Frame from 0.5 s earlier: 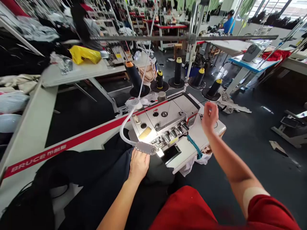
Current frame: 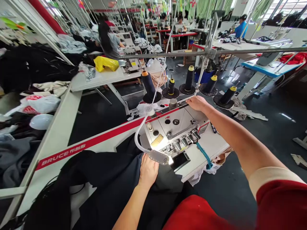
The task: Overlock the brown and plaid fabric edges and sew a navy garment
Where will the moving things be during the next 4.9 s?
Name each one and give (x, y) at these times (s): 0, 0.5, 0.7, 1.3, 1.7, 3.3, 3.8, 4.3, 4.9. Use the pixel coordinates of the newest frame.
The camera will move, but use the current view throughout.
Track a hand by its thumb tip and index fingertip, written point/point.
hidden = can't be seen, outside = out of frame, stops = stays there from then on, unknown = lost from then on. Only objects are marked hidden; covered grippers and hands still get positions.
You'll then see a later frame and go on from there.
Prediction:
navy garment: (118, 185) (118, 188) (118, 190) (119, 189) (117, 183) hidden hidden hidden (112, 191)
right hand: (187, 100)/(189, 104) (186, 101)/(187, 103) (188, 97)/(188, 99) (189, 96)/(189, 98) (188, 97)/(190, 100) (187, 105)/(189, 111) unknown

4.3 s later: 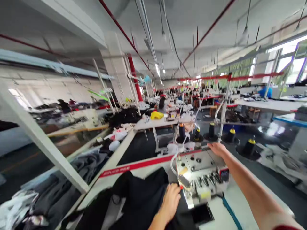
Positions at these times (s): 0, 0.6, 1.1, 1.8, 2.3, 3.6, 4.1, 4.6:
navy garment: hidden (148, 200) (152, 204) (151, 207) (150, 205) stops
right hand: (209, 145)/(211, 149) (208, 142)/(213, 146) (208, 142)/(213, 146) (208, 142)/(213, 146) (208, 142)/(213, 145) (208, 142)/(213, 146) (208, 142)/(212, 145) (230, 143)/(228, 140)

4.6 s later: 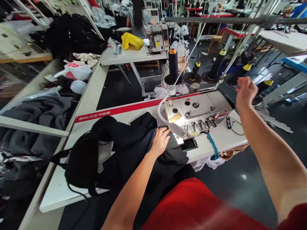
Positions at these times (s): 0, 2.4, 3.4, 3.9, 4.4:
navy garment: (135, 148) (140, 141) (143, 141) (142, 143) (143, 148)
right hand: (253, 86)/(243, 81) (177, 147)/(176, 142) (184, 142)/(183, 139) (181, 144)/(182, 145) unknown

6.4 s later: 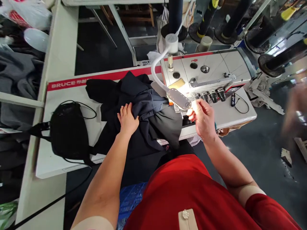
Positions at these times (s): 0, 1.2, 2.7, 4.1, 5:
navy garment: (139, 115) (137, 114) (143, 123) (132, 114) (134, 113)
left hand: (138, 116)/(131, 103) (169, 114)/(166, 101) (133, 122)/(129, 117) (170, 107)/(172, 106) (169, 109)/(171, 107)
right hand: (195, 102)/(192, 110) (187, 109)/(187, 114) (179, 120)/(178, 123) (174, 120)/(174, 121) (175, 120)/(175, 122)

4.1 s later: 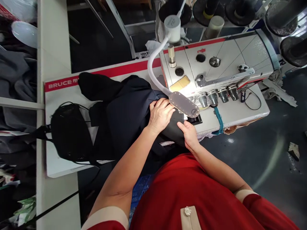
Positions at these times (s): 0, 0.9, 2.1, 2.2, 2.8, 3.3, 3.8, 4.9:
navy garment: (130, 118) (133, 117) (137, 122) stops
left hand: (173, 109)/(175, 107) (172, 111)/(174, 108) (174, 114)/(179, 114) (175, 115)/(179, 113) (177, 115)/(178, 113) (177, 115)/(179, 113) (176, 113)/(177, 111) (174, 108)/(174, 108)
right hand: (178, 123)/(177, 124) (179, 123)/(179, 125) (182, 125)/(181, 127) (182, 125)/(181, 127) (182, 124)/(181, 126) (183, 124)/(181, 126) (183, 123)/(182, 126) (183, 121)/(184, 127)

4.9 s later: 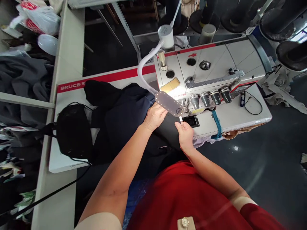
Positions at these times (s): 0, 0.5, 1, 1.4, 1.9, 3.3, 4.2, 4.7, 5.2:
navy garment: (130, 121) (128, 123) (131, 122) (130, 123) (129, 121) (126, 106) (129, 127) stops
left hand: (168, 110)/(168, 109) (170, 118)/(172, 115) (170, 131)/(172, 131) (173, 132)/(176, 133) (173, 129)/(177, 129) (116, 96)/(111, 80) (169, 140)/(172, 139) (174, 146)/(181, 144) (174, 146)/(179, 146)

